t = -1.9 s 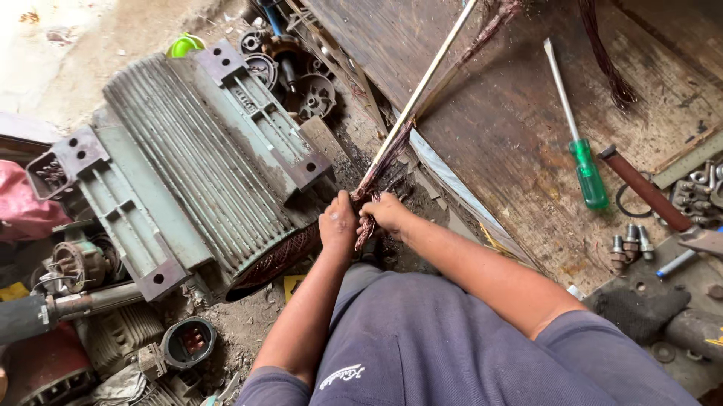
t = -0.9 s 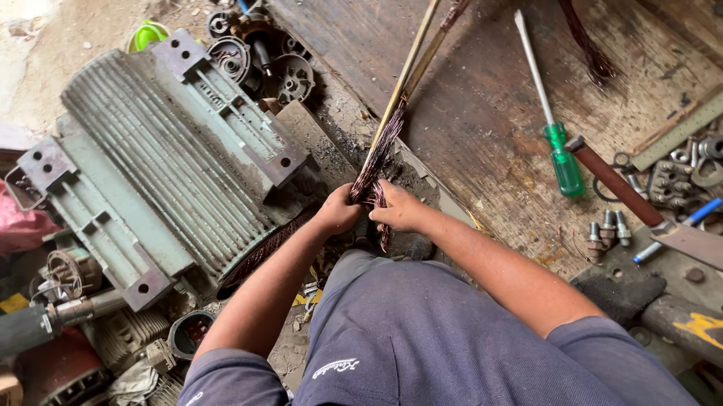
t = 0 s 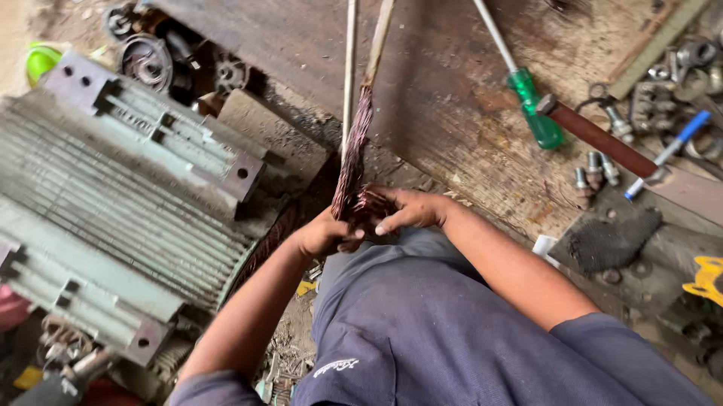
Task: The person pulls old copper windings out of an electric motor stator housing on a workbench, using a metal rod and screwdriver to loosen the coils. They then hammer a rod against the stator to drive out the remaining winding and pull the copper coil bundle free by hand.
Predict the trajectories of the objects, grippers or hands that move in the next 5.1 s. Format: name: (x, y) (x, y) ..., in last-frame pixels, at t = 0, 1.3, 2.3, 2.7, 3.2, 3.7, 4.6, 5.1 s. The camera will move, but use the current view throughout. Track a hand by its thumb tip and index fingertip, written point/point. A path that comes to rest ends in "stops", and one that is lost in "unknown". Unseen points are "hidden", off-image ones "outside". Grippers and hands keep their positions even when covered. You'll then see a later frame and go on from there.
copper winding bundle with paper sleeve: (361, 122) (377, 113) (383, 107) (391, 98) (383, 101) (389, 90) (377, 117) (404, 118)
long forked metal rod: (349, 68) (389, 28) (376, 26) (385, 13) (399, 16) (402, 44) (403, 12) outside
left hand: (358, 235)/(371, 222) (356, 95)/(363, 119) (366, 57)/(362, 81) (369, 64)/(370, 79) (350, 128)/(367, 130) (329, 201)/(378, 182) (352, 158)/(356, 172) (372, 136)/(377, 153)
right hand: (376, 234)/(350, 208) (362, 229)/(361, 205) (377, 219)/(369, 201) (367, 187)/(369, 158) (386, 96)/(380, 99) (389, 79)/(379, 102) (352, 124)/(357, 130) (377, 151)/(370, 153)

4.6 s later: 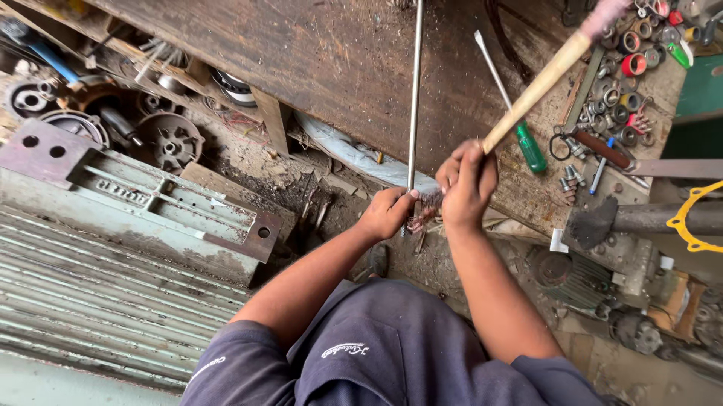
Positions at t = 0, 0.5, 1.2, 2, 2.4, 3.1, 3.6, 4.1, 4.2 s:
copper winding bundle with paper sleeve: (488, 144) (509, 143) (529, 136) (504, 138) (418, 198) (490, 273) (519, 293) (532, 310) (528, 303)
long forked metal rod: (416, 88) (420, 76) (409, 56) (420, 27) (421, 39) stops
left hand: (414, 193)/(407, 207) (430, 172)/(426, 188) (411, 145)/(399, 148) (459, 143)/(467, 98) (435, 211)/(398, 197) (439, 286)/(416, 265) (521, 278)/(513, 270) (538, 258)/(507, 301) (534, 252)/(504, 299)
right hand: (472, 150)/(458, 159) (492, 168)/(468, 176) (515, 152)/(490, 159) (476, 172)/(478, 165) (469, 241)/(460, 204) (552, 285)/(564, 258) (562, 287)/(570, 277) (557, 319)/(593, 270) (550, 312)/(584, 265)

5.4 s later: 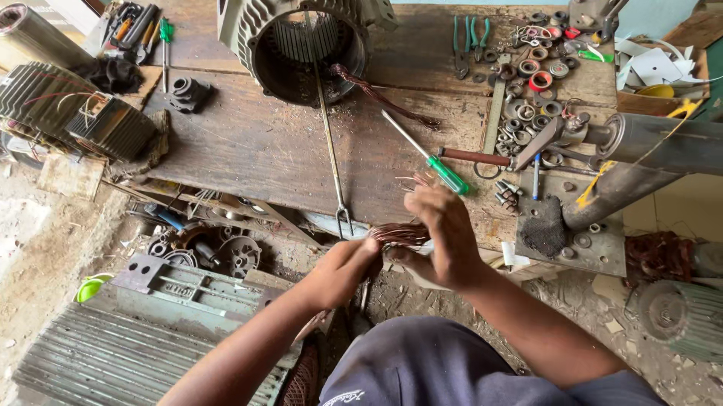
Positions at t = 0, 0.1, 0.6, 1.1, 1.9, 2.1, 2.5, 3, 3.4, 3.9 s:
copper winding bundle with paper sleeve: (373, 242) (363, 259) (347, 280) (320, 305) (313, 235) (326, 269) (358, 311) (368, 344) (323, 332) (359, 333)
left hand: (370, 239)/(371, 272) (346, 237)/(374, 279) (339, 270)/(364, 301) (317, 314)/(308, 329) (367, 244)/(353, 239) (363, 279)/(352, 266) (376, 321)/(366, 307) (386, 311)/(389, 322) (392, 289)/(372, 297) (385, 300)/(387, 315)
right hand: (392, 255)/(410, 202) (384, 265)/(399, 223) (361, 304)/(353, 260) (336, 328)/(347, 289) (382, 236)/(382, 226) (392, 244)/(391, 240) (392, 301)/(382, 277) (384, 310)/(394, 295) (405, 277)/(405, 273) (405, 299)/(399, 270)

